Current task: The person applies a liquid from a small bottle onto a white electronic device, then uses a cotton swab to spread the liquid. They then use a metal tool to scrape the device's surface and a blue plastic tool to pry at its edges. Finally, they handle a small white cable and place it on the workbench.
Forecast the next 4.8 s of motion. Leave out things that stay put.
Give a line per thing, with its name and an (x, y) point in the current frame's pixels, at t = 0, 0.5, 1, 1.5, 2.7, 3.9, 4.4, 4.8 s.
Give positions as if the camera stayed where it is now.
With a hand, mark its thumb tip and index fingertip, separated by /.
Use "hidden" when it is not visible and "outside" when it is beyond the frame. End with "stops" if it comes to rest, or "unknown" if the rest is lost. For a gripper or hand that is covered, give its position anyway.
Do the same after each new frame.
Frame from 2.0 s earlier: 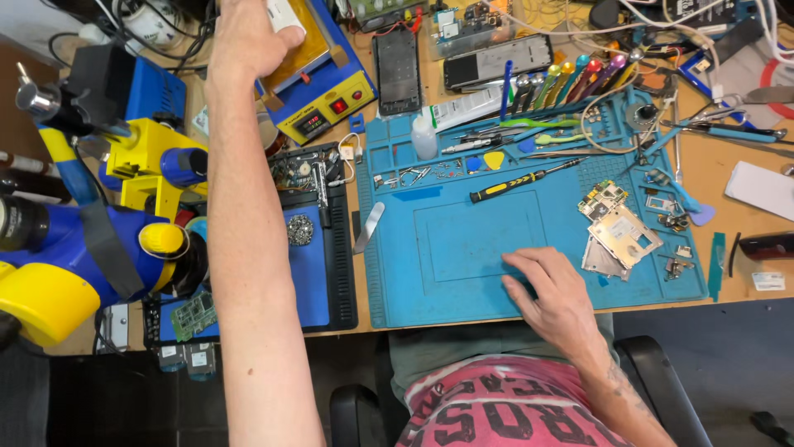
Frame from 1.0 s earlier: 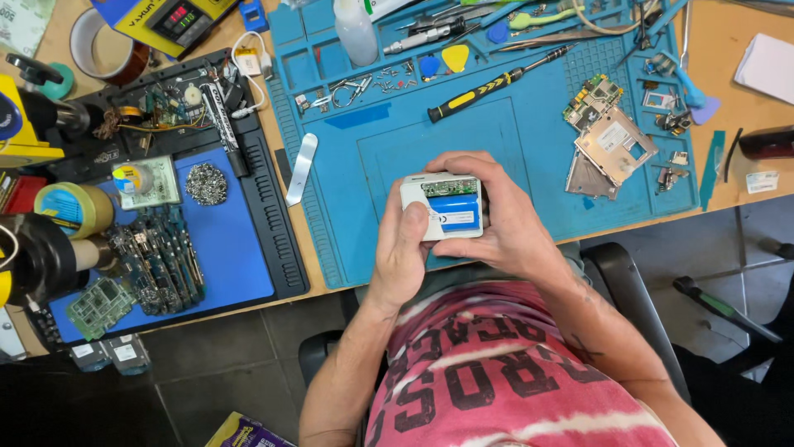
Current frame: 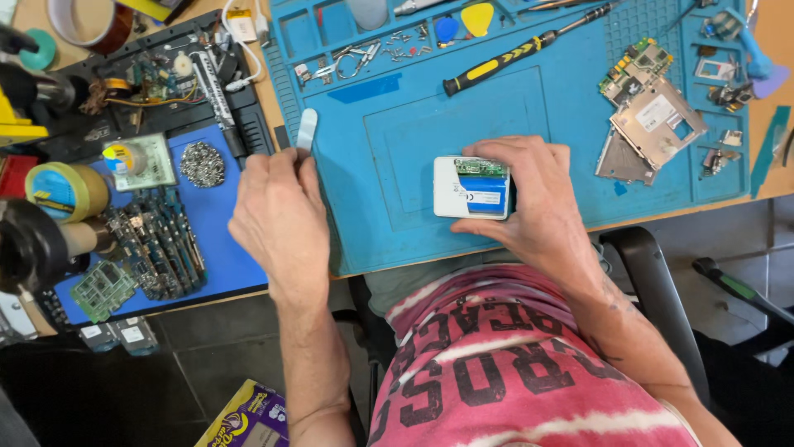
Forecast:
flat metal pry blade: (305, 137) (393, 169) (435, 168) (444, 162) (432, 195) (357, 177) (398, 218) (441, 260)
left hand: (307, 160)/(298, 160) (413, 168)/(410, 165) (421, 172)/(415, 170) (432, 182)/(428, 179) (452, 187)/(438, 167) (371, 199)/(346, 226) (428, 229)/(424, 233) (452, 231)/(453, 235)
right hand: (447, 223)/(474, 149) (461, 239)/(465, 139) (459, 230)/(469, 140) (457, 229)/(468, 138) (457, 228)/(469, 145) (462, 222)/(478, 160) (452, 208)/(489, 136) (476, 201)/(487, 156)

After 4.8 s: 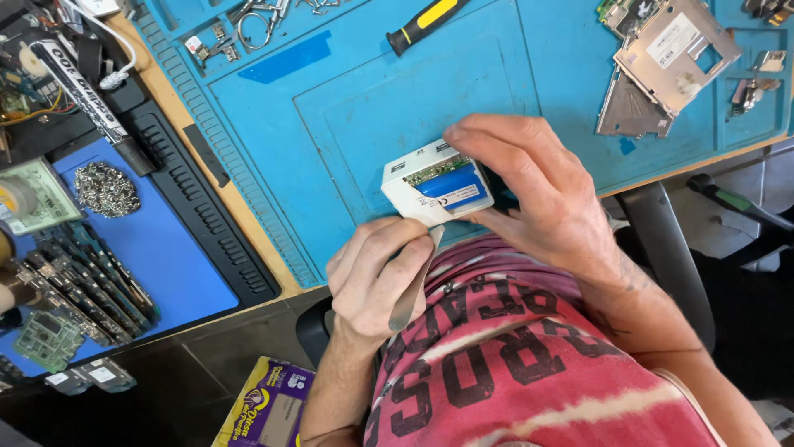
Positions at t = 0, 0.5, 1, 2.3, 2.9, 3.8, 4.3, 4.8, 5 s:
flat metal pry blade: (416, 279) (424, 282) (430, 283) (299, 176) stops
small needle-tip squeeze bottle: hidden hidden hidden hidden (330, 304) (354, 295) (340, 296) (326, 306) (324, 307)
left hand: (424, 240)/(426, 241) (434, 246)/(432, 240) (442, 267)/(433, 233) outside (357, 330)/(305, 280) (383, 313)/(335, 270) (367, 312)/(321, 272) (354, 318)/(309, 281) (351, 316)/(306, 280)
right hand: (451, 190)/(457, 136) (456, 200)/(457, 151) (446, 204)/(460, 153) (432, 222)/(465, 133) (439, 212)/(484, 111) (439, 197)/(460, 113) (439, 193)/(461, 117) stops

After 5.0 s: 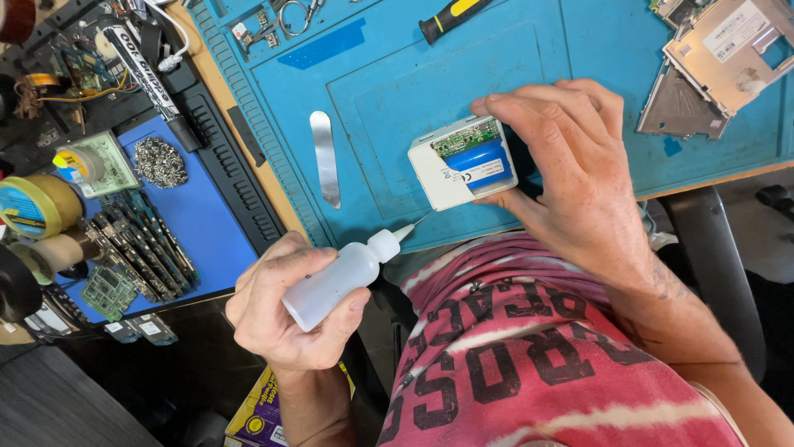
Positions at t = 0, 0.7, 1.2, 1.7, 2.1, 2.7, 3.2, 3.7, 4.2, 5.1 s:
small needle-tip squeeze bottle: (339, 283) (323, 264) (313, 256) (312, 248) (306, 240) (315, 228) (319, 227) (312, 236) (307, 243) (324, 265)
left hand: (362, 294)/(324, 257) (348, 279)/(310, 238) (339, 268)/(300, 229) (338, 262)/(297, 222) (331, 252)/(291, 216) (341, 244)/(300, 203) (347, 245)/(304, 200) (340, 249)/(296, 209) (334, 258)/(292, 219) (350, 279)/(308, 238)

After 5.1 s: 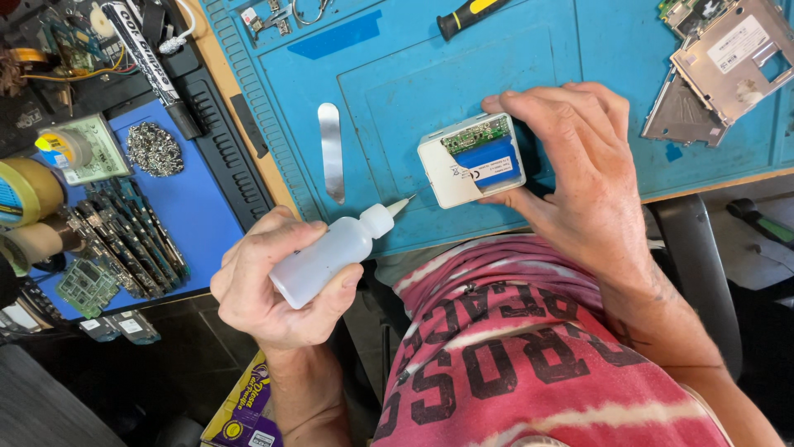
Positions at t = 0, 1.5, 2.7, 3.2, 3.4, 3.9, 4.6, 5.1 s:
small needle-tip squeeze bottle: (329, 258) (363, 267) (357, 269) (375, 264) (365, 266) (342, 271) (326, 260) (247, 215)
left hand: (356, 273)/(312, 231) (390, 283)/(349, 236) (385, 284)/(343, 239) (403, 279)/(361, 233) (394, 281)/(352, 237) (369, 286)/(331, 242) (356, 269)/(312, 232) (245, 240)/(234, 189)

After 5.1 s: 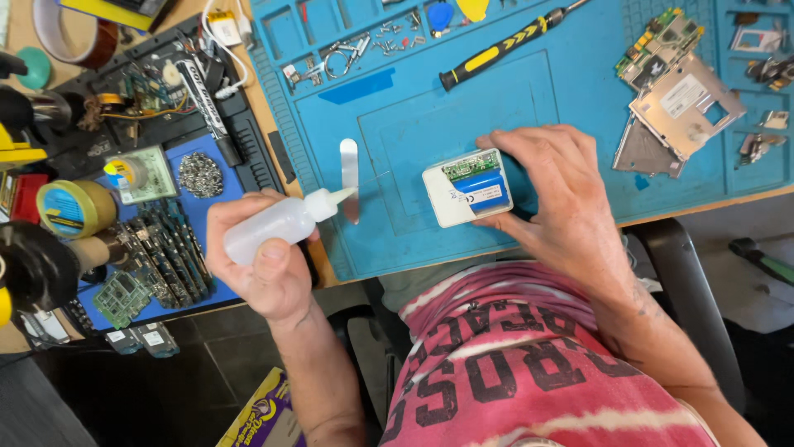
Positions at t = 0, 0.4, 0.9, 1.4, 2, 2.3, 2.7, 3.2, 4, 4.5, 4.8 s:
white electronic device with exposed blue battery: (468, 187) (464, 185) (468, 193) (468, 190) (445, 235) (421, 229) (410, 231) (479, 245) (467, 210) (471, 211) (462, 221)
small needle-tip squeeze bottle: (278, 227) (255, 101) outside hidden hidden hidden hidden hidden outside stops
left hand: (277, 245)/(268, 206) (290, 133)/(217, 59) outside outside (423, 313)/(419, 177) (367, 231)/(433, 162) (362, 219)/(432, 176) (452, 192)/(480, 235) (542, 29)/(539, 41) outside outside
right hand: (465, 216)/(491, 142) (461, 222)/(481, 140) (467, 226)/(481, 147) (470, 218)/(481, 133) (438, 264)/(462, 190) (420, 300)/(421, 227) (427, 325)/(401, 264) (462, 304)/(471, 193) (458, 245)/(477, 163) (460, 247)/(483, 163) (456, 245)/(484, 176)

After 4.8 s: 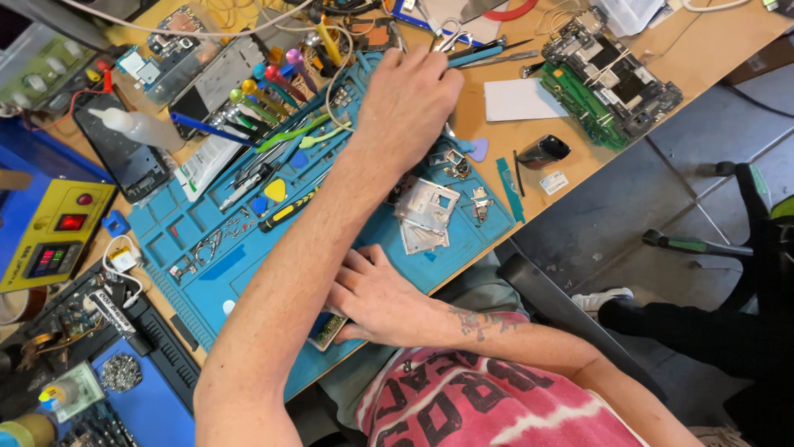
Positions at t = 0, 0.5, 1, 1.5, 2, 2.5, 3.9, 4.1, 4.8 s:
white electronic device with exposed blue battery: (328, 330) (335, 328) (317, 331) (314, 323) (313, 323) (314, 324) (317, 321) (314, 323) (310, 324)
long metal spudger: (502, 60) (423, 147) (334, 246) (232, 358) (247, 358) (262, 364) (273, 348) (309, 371) (286, 371)
left hand: (437, 89)/(439, 90) (484, 60)/(483, 68) unknown
right hand: (334, 350)/(328, 292) (328, 342)/(336, 295) (320, 352)/(305, 291) (320, 348)/(306, 293) (316, 350)/(307, 297) (317, 350)/(307, 296) (337, 339)/(298, 296) (320, 349)/(307, 291) (319, 346)/(303, 293)

